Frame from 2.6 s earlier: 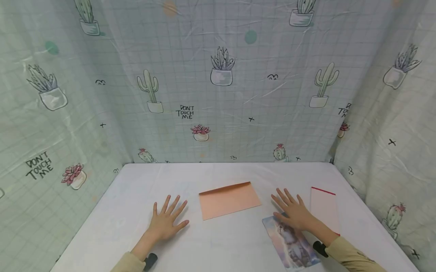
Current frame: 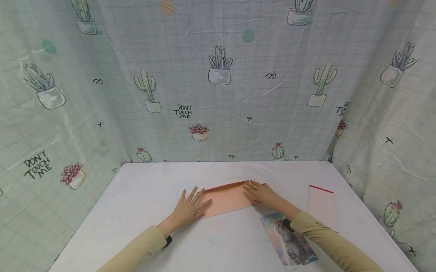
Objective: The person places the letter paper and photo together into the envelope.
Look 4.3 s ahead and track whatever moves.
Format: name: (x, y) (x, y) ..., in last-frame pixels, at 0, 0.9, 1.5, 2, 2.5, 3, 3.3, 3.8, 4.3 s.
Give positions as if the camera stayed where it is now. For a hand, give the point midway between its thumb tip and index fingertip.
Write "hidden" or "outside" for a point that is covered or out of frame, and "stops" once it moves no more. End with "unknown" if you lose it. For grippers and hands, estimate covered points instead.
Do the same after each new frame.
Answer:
right hand: (246, 196) (242, 196) (240, 194) (239, 191) stops

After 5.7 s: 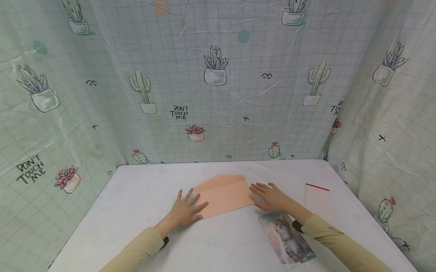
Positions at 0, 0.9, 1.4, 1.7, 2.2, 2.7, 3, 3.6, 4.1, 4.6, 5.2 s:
kitten photo: (286, 239) (286, 239) (288, 239) (287, 239) (287, 239) (286, 234) (284, 225) (276, 205) (266, 196) (259, 191) (251, 179)
left hand: (203, 211) (202, 219) (201, 221) (201, 222) (202, 222) (202, 220) (202, 221) (202, 221) (202, 220) (204, 224) (203, 227)
right hand: (251, 197) (267, 219) (269, 225) (268, 225) (268, 224) (268, 214) (269, 204) (274, 185) (273, 177) (269, 171) (262, 166)

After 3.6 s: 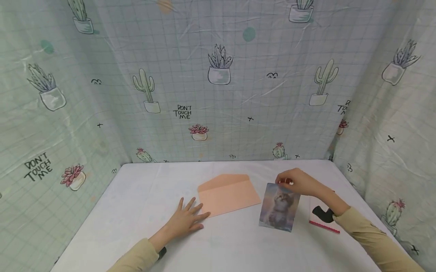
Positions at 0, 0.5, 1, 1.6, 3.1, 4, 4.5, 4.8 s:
kitten photo: (279, 207) (270, 197) (263, 192) (255, 180) (249, 167) (244, 169) (238, 174) (237, 175)
right hand: (278, 187) (276, 179) (273, 172) (266, 167) (264, 158) (257, 159) (251, 164) (249, 166)

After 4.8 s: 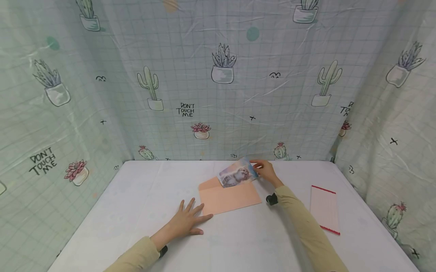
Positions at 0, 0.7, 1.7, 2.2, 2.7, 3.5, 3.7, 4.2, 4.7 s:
kitten photo: (238, 174) (231, 177) (227, 180) (227, 182) (228, 186) stops
right hand: (250, 165) (243, 169) (239, 168) (237, 170) (240, 174) (240, 176) (240, 178) (240, 181) (239, 182)

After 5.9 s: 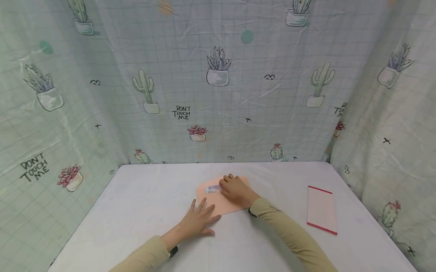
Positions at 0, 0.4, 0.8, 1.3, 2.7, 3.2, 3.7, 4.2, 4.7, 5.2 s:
left hand: (216, 226) (217, 225) (217, 226) (217, 226) (203, 230) stops
right hand: (220, 189) (219, 190) (219, 193) (219, 194) (242, 195) (262, 195) (278, 195) (294, 197) (306, 197) (314, 198)

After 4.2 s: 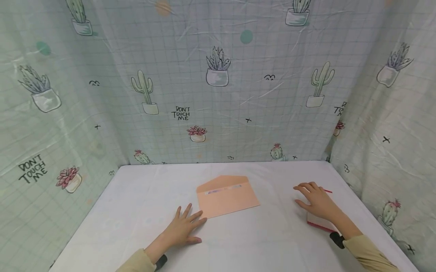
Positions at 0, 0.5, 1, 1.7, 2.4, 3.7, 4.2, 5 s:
red-edged letter paper: (320, 218) (320, 218) (320, 218) (322, 211) (321, 212) (321, 210) (320, 208) (299, 184)
right hand: (294, 196) (306, 196) (314, 197) (310, 196) (312, 197) (315, 186) (321, 181) (316, 169)

